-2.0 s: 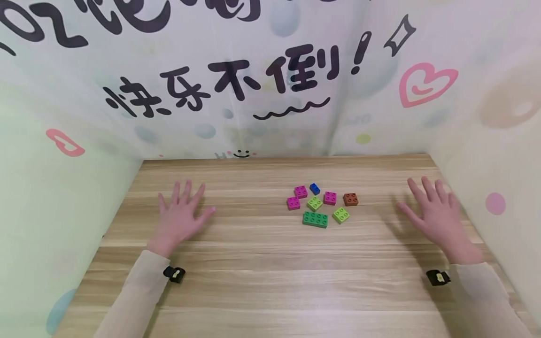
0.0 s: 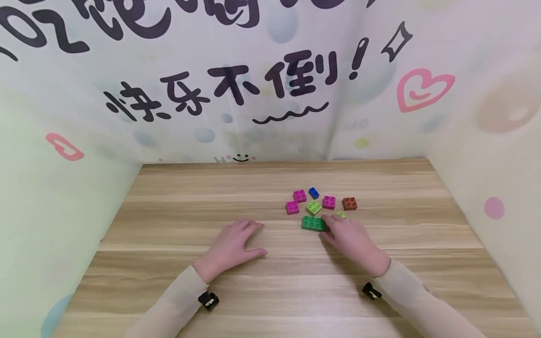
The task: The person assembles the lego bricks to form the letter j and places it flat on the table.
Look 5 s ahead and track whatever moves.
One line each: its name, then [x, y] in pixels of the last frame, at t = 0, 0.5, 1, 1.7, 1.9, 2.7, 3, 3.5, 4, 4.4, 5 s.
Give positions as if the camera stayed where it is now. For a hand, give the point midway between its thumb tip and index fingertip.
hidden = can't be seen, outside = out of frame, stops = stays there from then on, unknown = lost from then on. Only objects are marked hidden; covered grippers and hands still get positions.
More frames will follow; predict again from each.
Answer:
long dark green lego brick: [314, 223] [304, 229] [289, 237] [291, 239] [290, 239] [290, 240] [289, 240] [291, 240] [293, 239] stops
square lime green lego brick: [341, 215] [341, 215] [341, 215] [341, 215] [341, 215] [339, 221] [338, 223] [333, 227] [319, 232] [311, 233] [309, 236]
left hand: [264, 238] [270, 239] [283, 238] [284, 239] [284, 240] [283, 241] [283, 241] [284, 241] [287, 241] stops
right hand: [320, 226] [311, 231] [297, 237] [304, 232] [325, 223] [336, 222] [335, 226] [330, 230] [314, 235] [308, 235] [305, 238]

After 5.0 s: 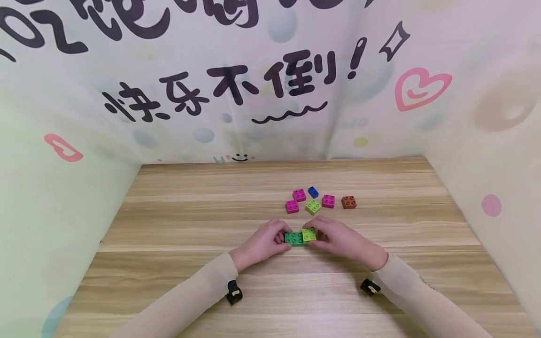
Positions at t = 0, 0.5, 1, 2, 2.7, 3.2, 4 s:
square magenta lego brick: [292, 207] [292, 207] [292, 207] [292, 207] [290, 210] [282, 219] [280, 232]
left hand: [291, 240] [291, 240] [291, 240] [286, 210] [293, 210] [286, 221] [284, 235]

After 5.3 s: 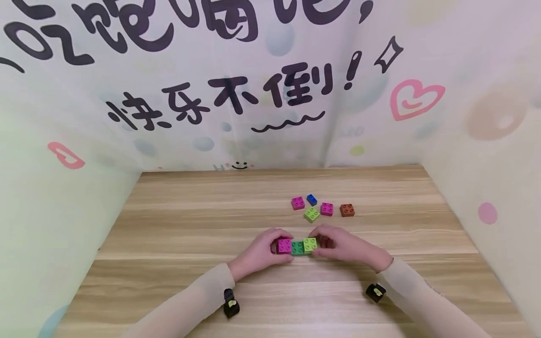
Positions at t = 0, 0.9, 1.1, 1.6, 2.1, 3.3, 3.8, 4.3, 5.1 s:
square brown lego brick: [347, 210] [347, 210] [347, 210] [347, 210] [347, 209] [342, 225] [334, 232] [323, 237] [311, 238]
left hand: [293, 247] [304, 245] stops
right hand: [309, 246] [309, 245] [317, 237] [341, 213] [346, 210] [342, 226] [333, 235] [323, 240] [309, 240]

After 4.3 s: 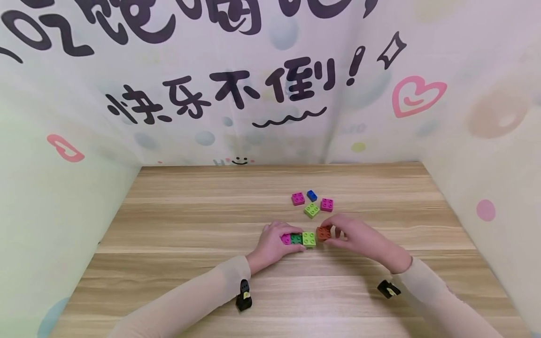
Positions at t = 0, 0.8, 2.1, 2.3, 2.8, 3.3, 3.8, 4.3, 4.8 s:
square brown lego brick: [324, 233] [311, 234] [310, 235] stops
right hand: [323, 236] [310, 236] [307, 239] [306, 240] [307, 242] [305, 236] stops

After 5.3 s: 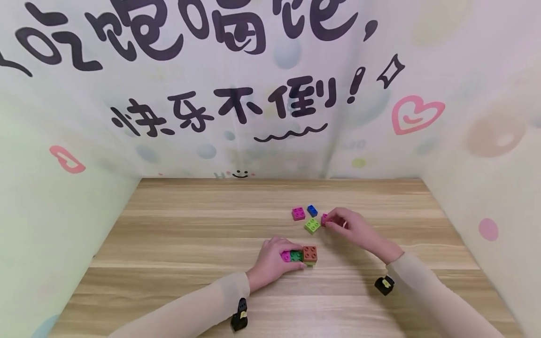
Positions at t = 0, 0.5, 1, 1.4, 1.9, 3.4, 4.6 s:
square magenta lego brick: [325, 220] [327, 219] [330, 226] [329, 231] [324, 236] [310, 246] [310, 249]
right hand: [325, 224] [326, 220] [327, 229] [327, 234] [320, 238] [308, 249] [306, 253]

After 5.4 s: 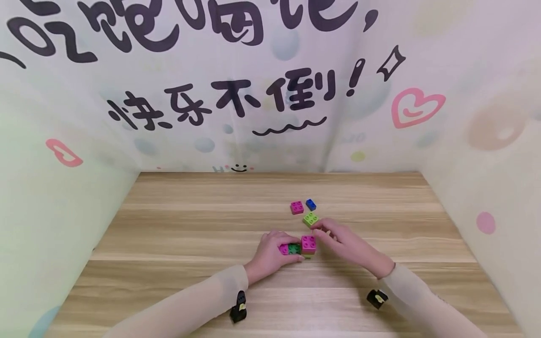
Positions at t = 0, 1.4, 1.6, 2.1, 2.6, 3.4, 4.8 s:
square lime green lego brick: [310, 220] [313, 220] [317, 223] [323, 220] [318, 228] [310, 237] [310, 238]
right hand: [312, 230] [313, 224] [318, 224] [324, 224] [318, 230] [312, 238] [308, 239]

